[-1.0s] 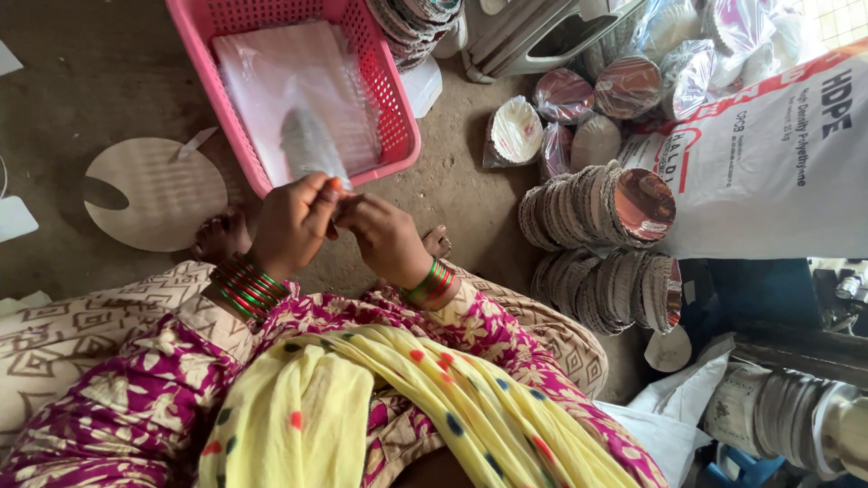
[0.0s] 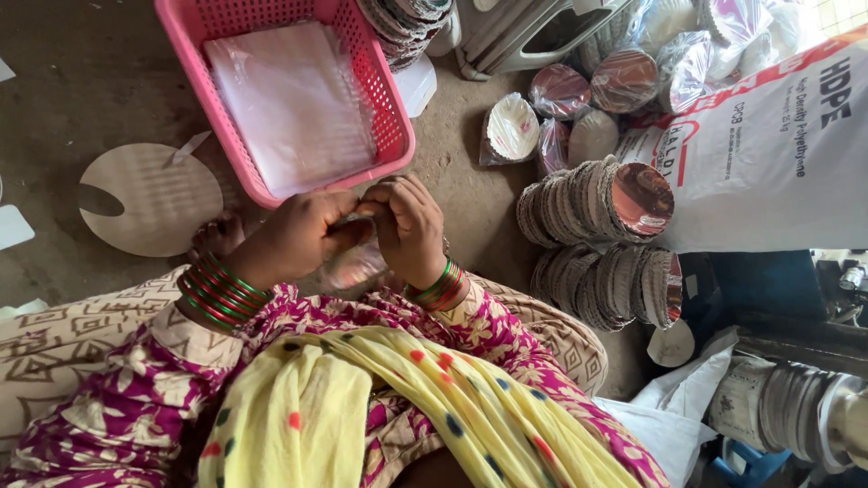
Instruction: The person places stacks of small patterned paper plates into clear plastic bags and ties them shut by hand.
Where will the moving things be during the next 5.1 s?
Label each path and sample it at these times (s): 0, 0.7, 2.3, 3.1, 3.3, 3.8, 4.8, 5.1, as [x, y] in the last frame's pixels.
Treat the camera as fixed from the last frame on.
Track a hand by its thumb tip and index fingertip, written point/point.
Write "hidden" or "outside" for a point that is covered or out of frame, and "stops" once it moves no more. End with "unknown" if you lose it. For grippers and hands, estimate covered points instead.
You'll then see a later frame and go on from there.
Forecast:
clear plastic bag of paper plates: [353, 263] [312, 225] [309, 154] [340, 155] [315, 249] [320, 226] [346, 251] [350, 250]
left hand: [364, 235]/[365, 218] [378, 254]/[379, 240] [273, 142]/[254, 149] [334, 175]/[320, 194] [329, 178]/[321, 185] [329, 185]/[306, 182] [334, 217]/[348, 202] [343, 230]/[355, 215]
right hand: [374, 203]/[371, 199] [373, 172]/[376, 181] outside/[540, 461] [333, 207]/[347, 183] [338, 221]/[345, 207] [361, 205]/[368, 214] [366, 225]/[350, 205] [361, 212]/[355, 204]

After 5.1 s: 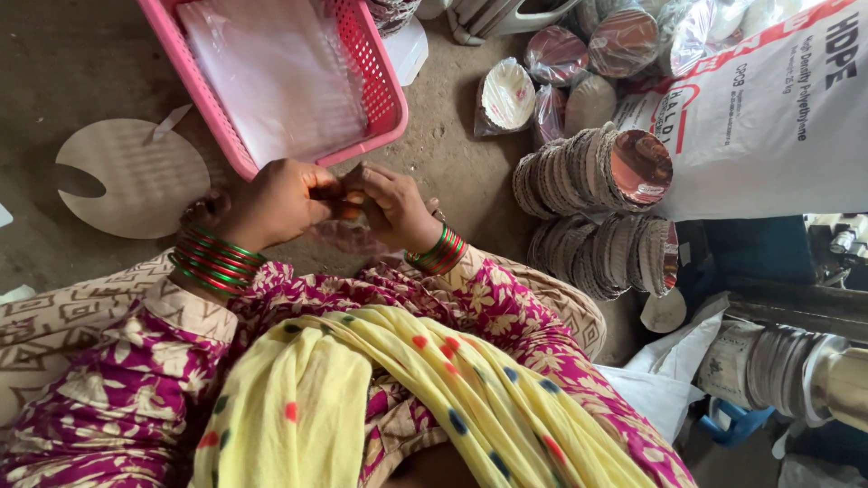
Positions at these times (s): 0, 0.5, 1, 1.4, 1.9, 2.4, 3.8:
clear plastic bag of paper plates: [345, 235] [345, 234] [348, 227] [357, 197] [403, 197] [348, 106] [252, 125]
left hand: [336, 213]/[348, 197] [338, 179]/[336, 162] [349, 184]/[336, 168] [361, 178]/[351, 173] [402, 154]/[389, 162] unknown
right hand: [354, 194]/[347, 186] [362, 156]/[359, 157] [358, 158]/[355, 152] [392, 139]/[390, 141] [415, 121]/[410, 124] [369, 42]/[374, 55] [231, 111]/[238, 95]

